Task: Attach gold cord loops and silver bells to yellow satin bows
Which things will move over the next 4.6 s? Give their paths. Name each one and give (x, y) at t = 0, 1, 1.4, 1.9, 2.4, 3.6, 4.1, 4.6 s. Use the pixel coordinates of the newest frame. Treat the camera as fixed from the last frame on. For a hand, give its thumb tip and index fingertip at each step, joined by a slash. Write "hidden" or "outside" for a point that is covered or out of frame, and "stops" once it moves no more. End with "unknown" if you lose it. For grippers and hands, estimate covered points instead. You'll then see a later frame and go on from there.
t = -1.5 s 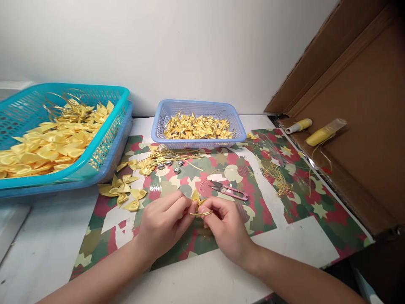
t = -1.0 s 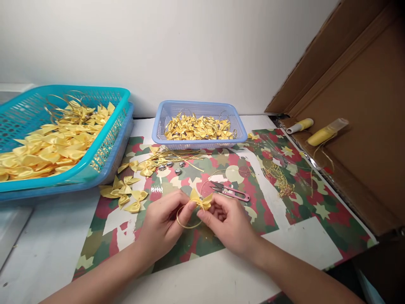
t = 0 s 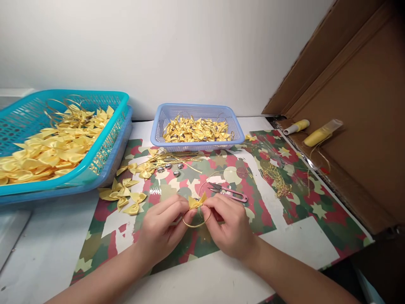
yellow satin bow with gold loop: (197, 202) (190, 122) hidden hidden hidden hidden hidden hidden
left hand: (191, 210)/(189, 222) (191, 126)/(188, 135) (148, 198)/(143, 198) (160, 207)/(165, 193) (207, 201)/(210, 175) (195, 180)/(202, 183) (212, 201)/(216, 203) (204, 194)/(205, 204)
right hand: (206, 208)/(203, 217) (224, 184)/(225, 194) (219, 196)/(220, 206) (201, 205)/(200, 210) (206, 189)/(208, 200) (214, 187)/(213, 194) (212, 194)/(211, 201) (208, 196)/(211, 200)

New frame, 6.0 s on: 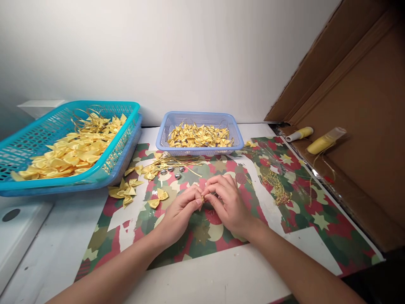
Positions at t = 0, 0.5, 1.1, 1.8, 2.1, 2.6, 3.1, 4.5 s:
left hand: (200, 198)/(195, 211) (199, 195)/(195, 209) (197, 192)/(193, 207) (201, 198)/(197, 211) (201, 197)/(199, 211) (196, 192)/(197, 194) (195, 191)/(195, 196) (196, 191)/(195, 197)
right hand: (208, 192)/(204, 200) (204, 198)/(208, 201) (204, 198)/(199, 197) (202, 200)/(202, 204) (205, 199)/(207, 205) (212, 195)/(215, 201) (215, 194)/(219, 200) (208, 200)/(206, 207)

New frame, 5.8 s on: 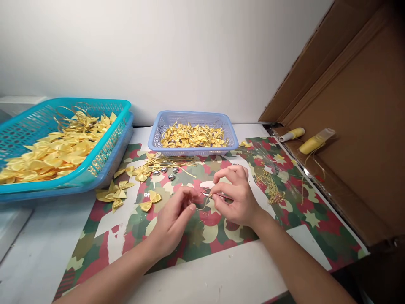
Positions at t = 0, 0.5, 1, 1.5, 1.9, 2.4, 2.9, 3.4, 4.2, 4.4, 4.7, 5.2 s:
length of gold cord: (202, 203) (201, 202) (197, 198) (199, 201) (199, 199) (201, 197) (202, 200) (196, 203) (202, 211) (197, 218) (196, 194) (195, 194)
left hand: (192, 201)/(198, 200) (196, 204)/(187, 222) (192, 202)/(183, 220) (193, 201)/(187, 221) (193, 202)/(180, 219) (192, 202)/(180, 219) (191, 205)/(183, 224) (192, 204)/(187, 223) (200, 215)/(199, 221) (198, 212)/(205, 199) (192, 197)/(186, 216) (191, 195)/(189, 212)
right hand: (216, 193)/(213, 198) (208, 200)/(204, 204) (213, 195)/(208, 193) (207, 197)/(202, 202) (214, 191)/(215, 199) (220, 185)/(220, 193) (223, 180)/(222, 187) (199, 204)/(200, 212) (207, 199)/(206, 206) (200, 210)/(196, 217) (204, 197)/(206, 194) (217, 192)/(221, 192)

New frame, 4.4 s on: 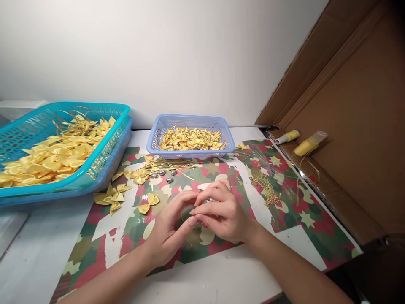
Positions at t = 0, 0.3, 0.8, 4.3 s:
pink thread snips: hidden (215, 196) (214, 190) (213, 170)
length of gold cord: (195, 220) (193, 196) (193, 196) hidden
left hand: (195, 214)/(202, 201) (190, 199)/(184, 218) (189, 197)/(187, 214) unknown
right hand: (197, 212)/(194, 218) (202, 199)/(203, 196) (214, 194)/(219, 194) (175, 237)/(185, 196)

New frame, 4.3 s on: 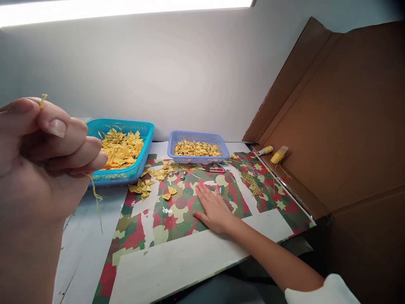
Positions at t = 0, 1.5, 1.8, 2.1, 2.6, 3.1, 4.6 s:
length of gold cord: hidden hidden hidden hidden (130, 180) (125, 182) (190, 175)
right hand: (192, 213)/(196, 188) (209, 223)/(204, 200) (232, 196)/(234, 181) (199, 241)/(191, 216) (210, 214)/(208, 194) (229, 193)/(229, 182) (199, 176)/(201, 177)

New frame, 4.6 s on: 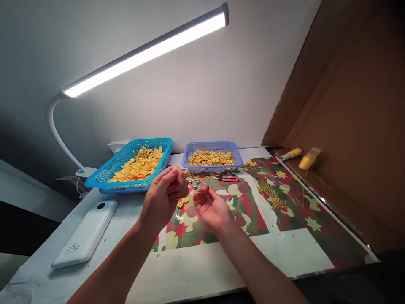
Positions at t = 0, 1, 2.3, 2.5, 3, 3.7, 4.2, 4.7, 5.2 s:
length of gold cord: (190, 186) (211, 185) (216, 201) (217, 195) (220, 196) (225, 212) (222, 215) (221, 213) (218, 214)
yellow satin bow: (183, 202) (183, 202) (183, 202) (183, 202) (183, 202) (183, 202) (183, 202) (184, 200) (218, 199)
left hand: (183, 170)/(179, 187) (183, 193)/(184, 190) (190, 205)/(195, 206) (188, 202)/(193, 202) (194, 210)/(196, 215) (202, 241)/(205, 245) (180, 218)/(179, 219) (186, 203)/(183, 204) (218, 200)/(215, 205)
right hand: (206, 185)/(206, 187) (243, 169)/(243, 167) (242, 179)/(241, 178) (244, 177)/(244, 177) (253, 170)/(253, 171) (243, 177)/(246, 178) (241, 179)/(242, 178) (233, 184)/(232, 186) (222, 195)/(219, 198)

